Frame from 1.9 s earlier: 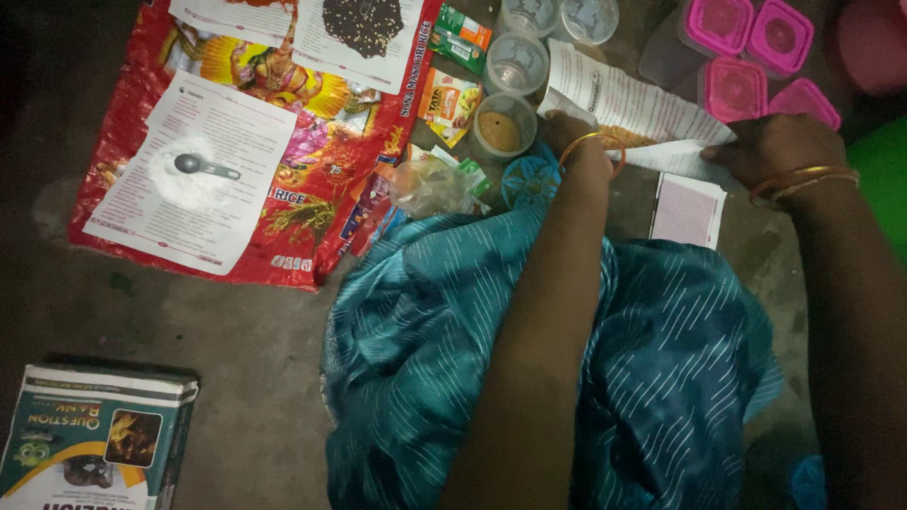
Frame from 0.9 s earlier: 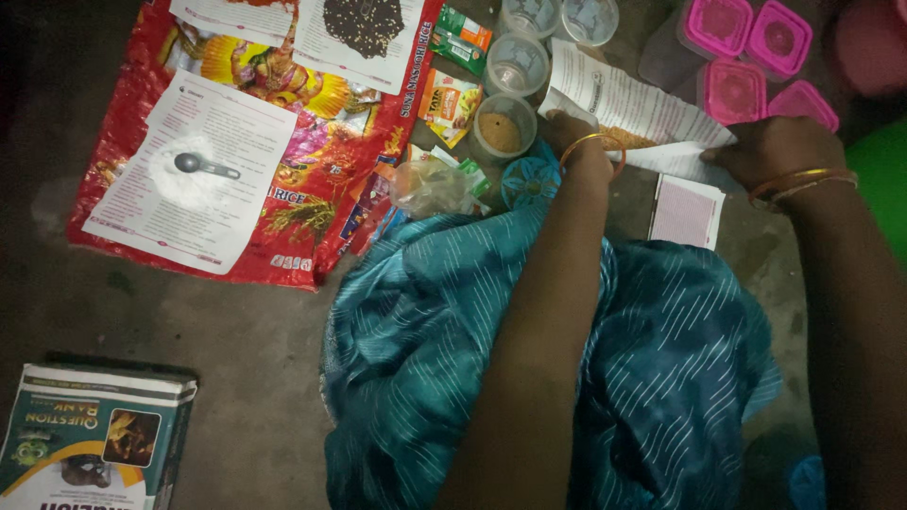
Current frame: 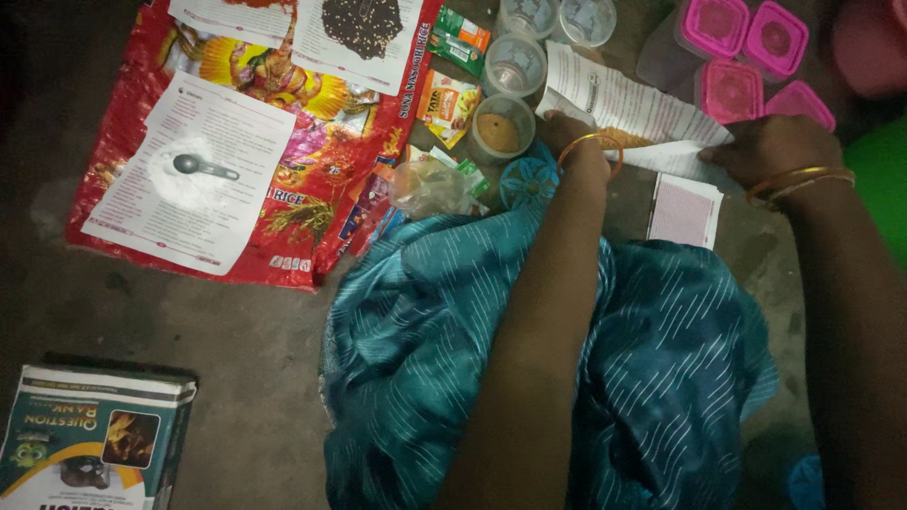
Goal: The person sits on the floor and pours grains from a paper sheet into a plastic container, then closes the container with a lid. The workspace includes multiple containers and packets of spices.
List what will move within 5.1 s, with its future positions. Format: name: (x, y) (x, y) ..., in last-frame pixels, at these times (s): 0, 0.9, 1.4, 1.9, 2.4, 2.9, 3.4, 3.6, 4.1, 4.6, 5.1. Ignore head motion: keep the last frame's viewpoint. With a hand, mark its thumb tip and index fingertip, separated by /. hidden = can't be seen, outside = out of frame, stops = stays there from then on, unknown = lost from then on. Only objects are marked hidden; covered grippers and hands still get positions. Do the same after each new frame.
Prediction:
right hand: (703, 157)/(733, 148) (697, 157)/(721, 143) (701, 154)/(722, 148) (702, 152)/(726, 145) (702, 155)/(723, 143) stops

